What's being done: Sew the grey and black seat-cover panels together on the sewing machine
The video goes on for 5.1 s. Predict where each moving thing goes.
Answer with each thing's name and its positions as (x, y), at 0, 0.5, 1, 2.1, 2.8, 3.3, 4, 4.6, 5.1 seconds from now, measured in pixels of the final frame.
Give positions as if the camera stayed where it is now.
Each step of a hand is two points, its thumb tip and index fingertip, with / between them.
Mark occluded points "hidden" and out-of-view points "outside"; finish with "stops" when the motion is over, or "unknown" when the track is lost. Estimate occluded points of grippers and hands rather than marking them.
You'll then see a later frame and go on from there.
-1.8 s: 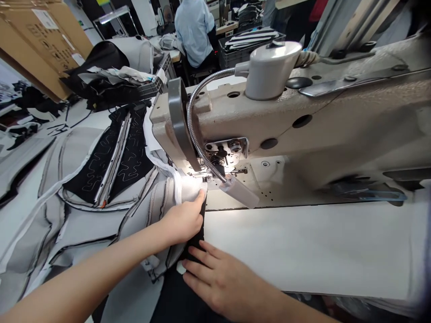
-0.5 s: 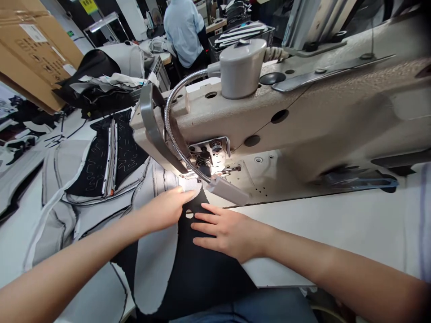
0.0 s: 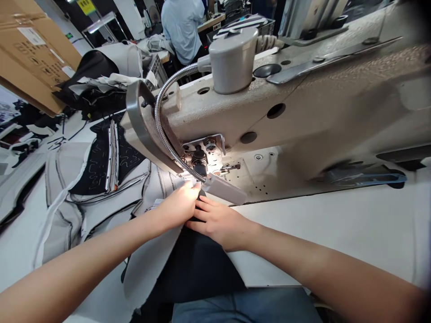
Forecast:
grey and black seat cover: (128, 206) (124, 203) (122, 210) (125, 211) (127, 213) (123, 215) (124, 214) (126, 211) (122, 211)
left hand: (190, 197)/(200, 193) (166, 219)/(175, 196) (179, 214)/(196, 197) (192, 200)/(197, 202) (190, 205)/(194, 203) (191, 201)/(194, 191) (196, 198)/(202, 198) (190, 198)/(195, 198) (191, 199)/(199, 196)
right hand: (201, 241)/(187, 226) (193, 256)/(176, 248) (183, 256)/(174, 238) (187, 249)/(174, 246) (189, 267)/(172, 260) (188, 268)/(171, 259) (185, 259)/(170, 251) (193, 236)/(186, 230) unknown

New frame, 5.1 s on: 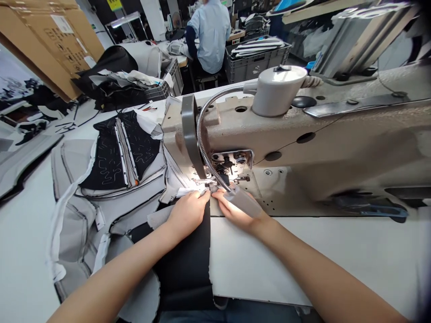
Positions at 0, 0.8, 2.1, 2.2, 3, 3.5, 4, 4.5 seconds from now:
grey and black seat cover: (131, 205) (128, 207) (128, 207) (128, 207) (130, 208) (134, 205) (137, 200) (143, 195)
left hand: (199, 203)/(205, 201) (201, 204)/(208, 195) (199, 203)/(207, 193) (200, 203)/(208, 195) (199, 204)/(202, 200) (195, 225)/(202, 215) (193, 229)/(202, 204) (199, 208)/(206, 200)

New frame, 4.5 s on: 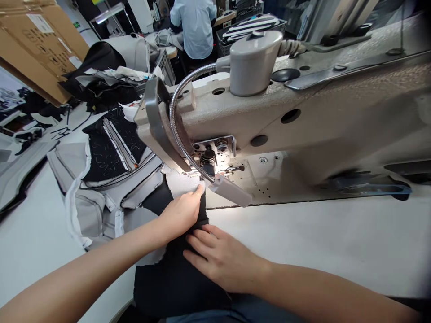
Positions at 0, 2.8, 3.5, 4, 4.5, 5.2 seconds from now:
grey and black seat cover: (135, 193) (142, 182) (139, 180) (141, 181) (141, 183) (137, 182)
left hand: (194, 201)/(201, 193) (180, 202)/(180, 200) (181, 186)/(188, 183) (188, 184)/(198, 186) (191, 186)/(200, 187) (186, 190)/(193, 187)
right hand: (200, 261)/(187, 251) (192, 204)/(191, 202) (208, 210)/(196, 198) (204, 203)/(195, 191) (206, 209)/(197, 196) (214, 208)/(204, 204)

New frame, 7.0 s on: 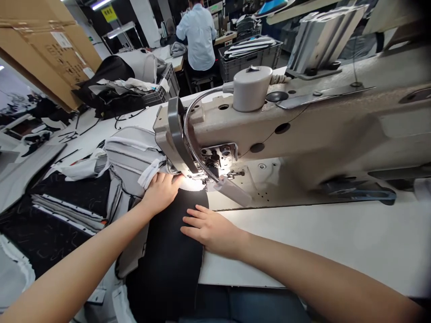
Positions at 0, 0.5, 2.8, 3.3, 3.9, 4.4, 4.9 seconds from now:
grey and black seat cover: (114, 220) (120, 220) (117, 218) (105, 222) (94, 242) (109, 242) (111, 229)
left hand: (173, 184)/(179, 178) (182, 190)/(196, 190) (196, 202)/(205, 197) (144, 203)/(150, 183) (149, 224)/(160, 224) (178, 247)/(186, 247) (187, 253)/(204, 236)
right hand: (196, 233)/(184, 230) (209, 244)/(190, 231) (183, 236)/(174, 232) (187, 236)/(172, 227) (190, 246)/(173, 238) (200, 212)/(205, 211) (181, 212)/(179, 212)

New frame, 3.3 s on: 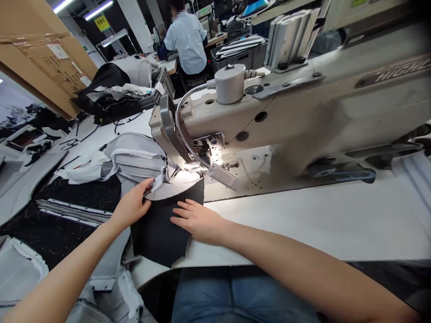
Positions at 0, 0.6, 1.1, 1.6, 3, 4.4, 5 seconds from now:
grey and black seat cover: (111, 215) (103, 232) (116, 233) (117, 223) (130, 215) (136, 208) (137, 209)
left hand: (146, 199)/(151, 180) (152, 214)/(162, 215) (180, 235)/(187, 235) (188, 241)/(204, 225) (193, 193)/(199, 194) (198, 192)/(201, 190) (187, 194)/(201, 191)
right hand: (188, 226)/(173, 219) (191, 235)/(175, 228) (198, 203)/(204, 202) (181, 205)/(180, 205) (194, 239)/(190, 224) (191, 227)/(192, 216) (189, 230)/(187, 209)

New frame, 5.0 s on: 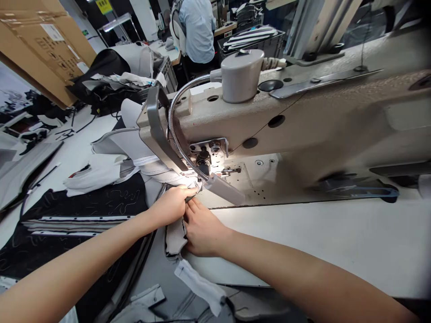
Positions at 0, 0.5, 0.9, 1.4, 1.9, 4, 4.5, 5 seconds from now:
grey and black seat cover: (125, 215) (129, 210) (127, 214) (130, 210) (128, 223) (76, 302) outside hidden
left hand: (182, 200)/(197, 197) (189, 194)/(197, 194) (190, 193)/(195, 197) (188, 194)/(196, 194) (187, 196)/(198, 193) outside outside unknown
right hand: (182, 240)/(181, 216) (183, 227)/(179, 211) (183, 226)/(177, 212) (184, 231)/(181, 211) (188, 227)/(188, 227) unknown

